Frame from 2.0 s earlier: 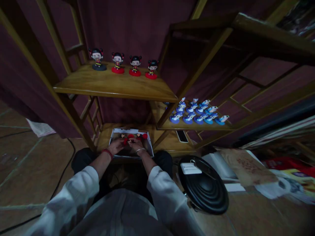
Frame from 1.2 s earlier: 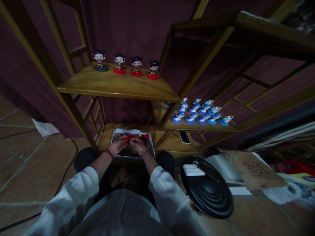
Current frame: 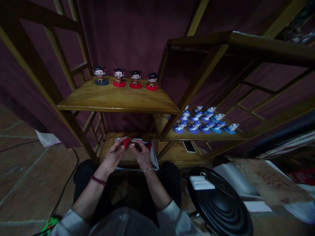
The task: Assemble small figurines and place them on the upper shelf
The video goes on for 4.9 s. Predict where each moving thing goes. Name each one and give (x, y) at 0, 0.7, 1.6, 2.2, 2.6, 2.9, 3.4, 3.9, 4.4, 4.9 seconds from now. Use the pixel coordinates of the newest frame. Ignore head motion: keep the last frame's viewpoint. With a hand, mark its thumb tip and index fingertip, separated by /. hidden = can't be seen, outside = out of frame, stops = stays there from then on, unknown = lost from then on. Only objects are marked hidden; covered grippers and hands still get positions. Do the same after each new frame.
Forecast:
left hand: (126, 146)/(126, 138) (123, 148)/(125, 139) (123, 148)/(125, 139) (124, 149)/(125, 141) (124, 149)/(125, 141) (125, 148)/(125, 141) (124, 149)/(124, 141) (125, 151)/(125, 143) (126, 149)/(125, 141) (125, 147)/(122, 144)

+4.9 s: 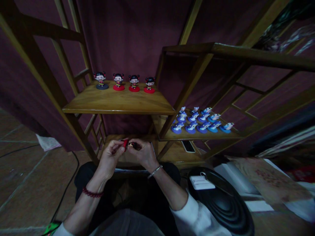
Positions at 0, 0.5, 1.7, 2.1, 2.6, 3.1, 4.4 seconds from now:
small black-haired figurine with orange face: (134, 146) (134, 143) (130, 144) (130, 146) (130, 148) (127, 142) (100, 132)
round red figurine base: (125, 144) (125, 143) (123, 148) (123, 150) (125, 153) (124, 149) (101, 142)
left hand: (126, 147)/(123, 145) (125, 147)/(123, 143) (122, 147)/(123, 143) (123, 149)/(124, 148) (123, 150)/(124, 149) (122, 146)/(124, 143) (89, 144)/(93, 134)
right hand: (129, 147)/(127, 144) (128, 145)/(127, 142) (127, 146)/(124, 140) (127, 149)/(123, 144) (127, 151)/(121, 146) (127, 148)/(125, 133) (96, 151)/(103, 125)

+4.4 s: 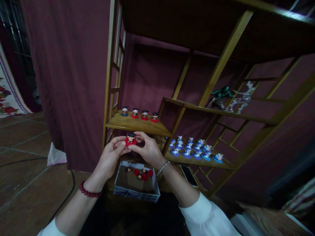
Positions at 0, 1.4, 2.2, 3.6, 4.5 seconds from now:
small black-haired figurine with orange face: (131, 138) (126, 116) (123, 118) stops
round red figurine base: (130, 143) (126, 121) (123, 122) stops
left hand: (127, 141)/(127, 138) (126, 124)/(128, 118) (127, 121)/(126, 117) (127, 121)/(123, 117) (128, 120)/(124, 118)
right hand: (128, 147)/(132, 135) (123, 120)/(126, 112) (123, 119)/(123, 111) (124, 119)/(126, 111) (124, 119)/(126, 111)

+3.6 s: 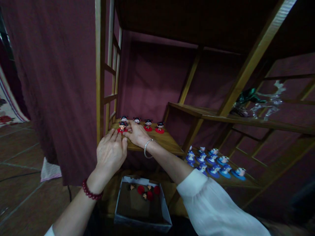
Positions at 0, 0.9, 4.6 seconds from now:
left hand: (126, 139)/(121, 132) (127, 138)/(122, 133) (141, 219)/(140, 213)
right hand: (123, 134)/(125, 123) (123, 134)/(125, 123) (145, 199)/(146, 198)

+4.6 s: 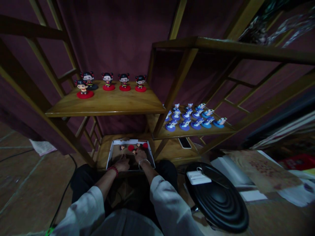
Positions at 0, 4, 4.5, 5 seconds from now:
round red figurine base: (131, 148) (127, 152) stops
left hand: (132, 168)/(131, 164) (125, 150)/(126, 150) (126, 153)/(126, 151) (125, 153)/(125, 150)
right hand: (135, 154)/(136, 153) (127, 153)/(129, 151) unknown

